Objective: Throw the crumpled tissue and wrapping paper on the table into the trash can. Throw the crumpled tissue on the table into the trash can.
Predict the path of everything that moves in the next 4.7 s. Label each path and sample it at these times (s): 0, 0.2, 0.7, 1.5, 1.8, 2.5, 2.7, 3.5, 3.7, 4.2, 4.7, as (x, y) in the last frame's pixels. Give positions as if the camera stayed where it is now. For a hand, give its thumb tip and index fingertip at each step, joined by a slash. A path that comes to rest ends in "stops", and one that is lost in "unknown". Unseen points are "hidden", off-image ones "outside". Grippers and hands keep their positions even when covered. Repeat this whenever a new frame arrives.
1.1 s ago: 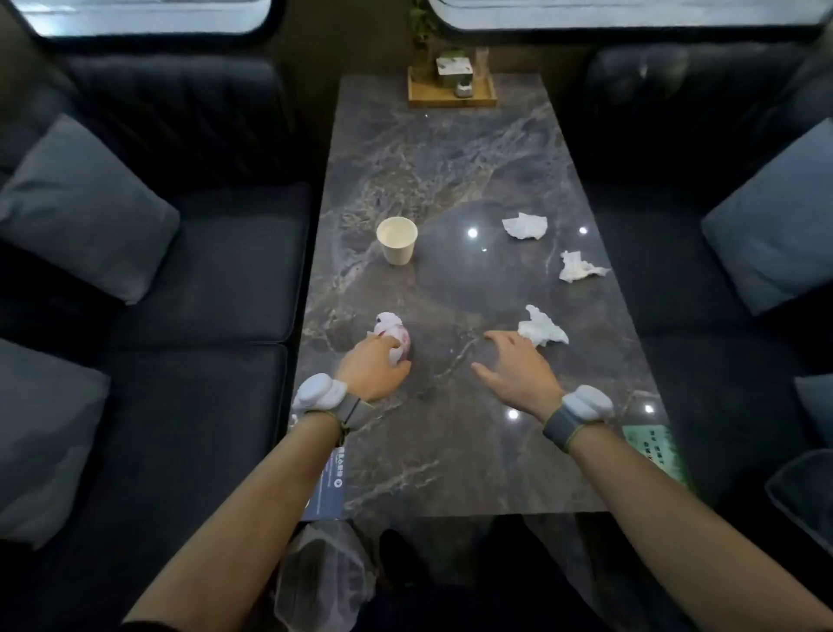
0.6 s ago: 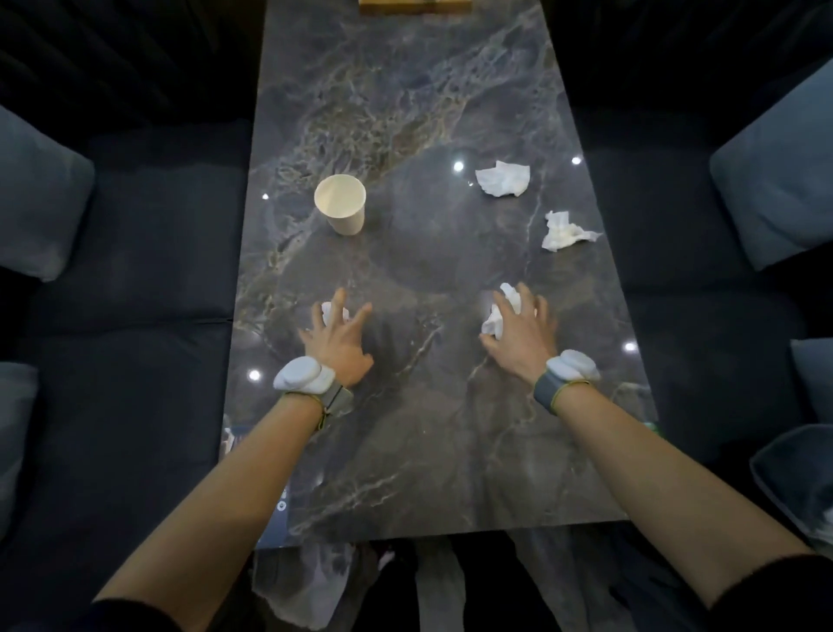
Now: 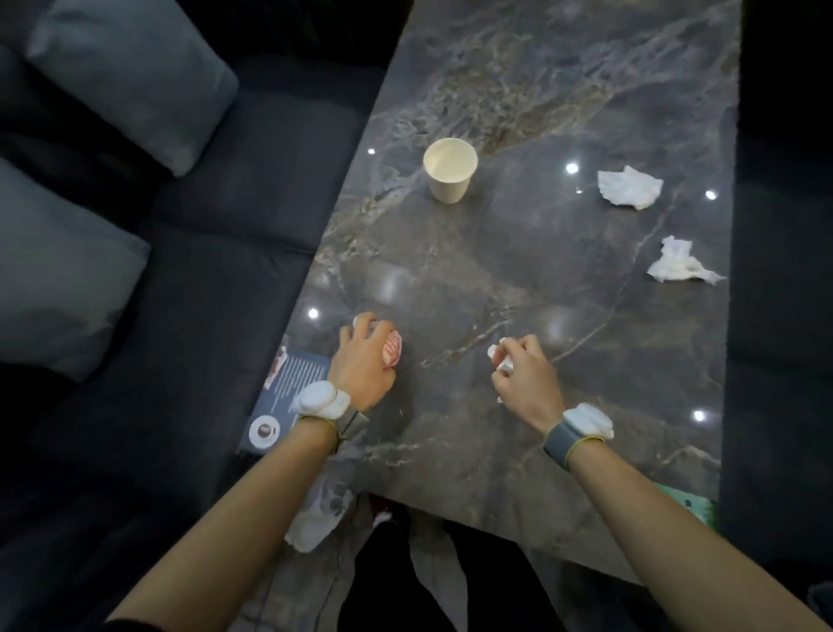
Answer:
crumpled red and white wrapping paper: (389, 347) (340, 381) (199, 545) (266, 518) (242, 505) stops
crumpled white tissue: (500, 357) (421, 370) (234, 517) (278, 497) (255, 499) hidden hidden hidden hidden hidden hidden
crumpled white tissue: (630, 188) (630, 188) (630, 188) (630, 188) (630, 188) (630, 188) (630, 188) (630, 188) (630, 188) (634, 197) (547, 241)
crumpled white tissue: (679, 263) (679, 263) (679, 263) (679, 263) (679, 263) (679, 263) (679, 263) (679, 263) (679, 254) (637, 274) (580, 288)
left hand: (385, 370)/(391, 331) (345, 406)/(335, 361) (219, 558)/(189, 534) (279, 524)/(249, 513) (241, 533)/(216, 521) (211, 414)/(201, 372) (371, 360)/(364, 314) (638, 240)/(638, 218) (645, 216)/(653, 196) (617, 216)/(634, 202) (541, 255)/(539, 249)
right hand: (502, 373)/(497, 365) (427, 386)/(423, 378) (248, 528)/(241, 501) (276, 512)/(279, 486) (250, 515)/(247, 485) (240, 417)/(267, 359) (397, 363)/(430, 308) (687, 257)/(707, 235) (684, 255)/(700, 238) (665, 266)/(665, 251) (596, 287)/(600, 281)

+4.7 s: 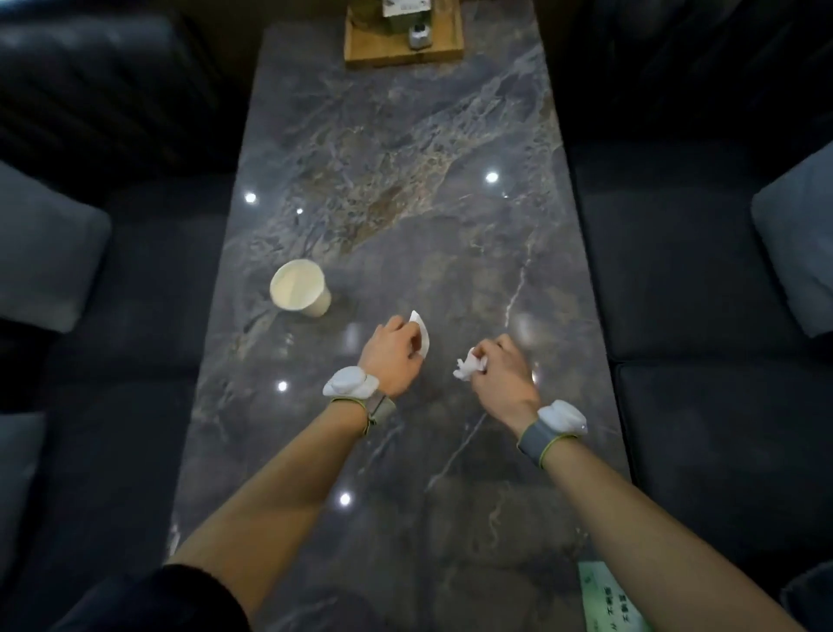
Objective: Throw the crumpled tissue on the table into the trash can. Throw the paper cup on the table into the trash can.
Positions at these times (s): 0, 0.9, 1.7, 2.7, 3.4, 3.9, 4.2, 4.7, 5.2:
crumpled white tissue: (419, 334) outside outside hidden hidden hidden hidden hidden hidden
crumpled white tissue: (470, 365) outside (254, 625) hidden hidden hidden hidden hidden hidden
paper cup: (301, 288) (301, 288) (301, 288) (301, 288) (301, 288) (314, 278) (304, 290) (156, 461) outside
left hand: (414, 353)/(412, 346) outside outside outside (275, 359)/(245, 310) (299, 318)/(281, 268) (289, 315)/(281, 281) (159, 495)/(117, 462) outside
right hand: (471, 374)/(475, 367) outside outside/(231, 627) outside/(18, 570) (313, 344)/(323, 289) (323, 308)/(338, 250) (309, 311)/(312, 267) (167, 487)/(154, 437) outside

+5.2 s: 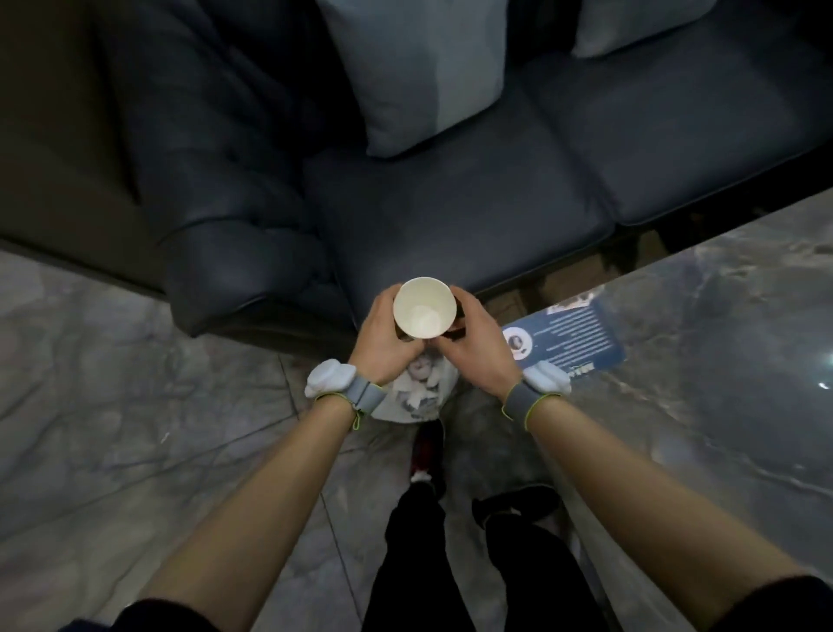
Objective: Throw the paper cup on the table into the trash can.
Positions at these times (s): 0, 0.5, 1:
paper cup: (424, 309) (409, 346) (405, 370)
left hand: (426, 341)/(406, 288) (414, 360)/(399, 332) (404, 389)/(390, 356)
right hand: (429, 334)/(445, 289) (413, 366)/(425, 334) (412, 390)/(426, 360)

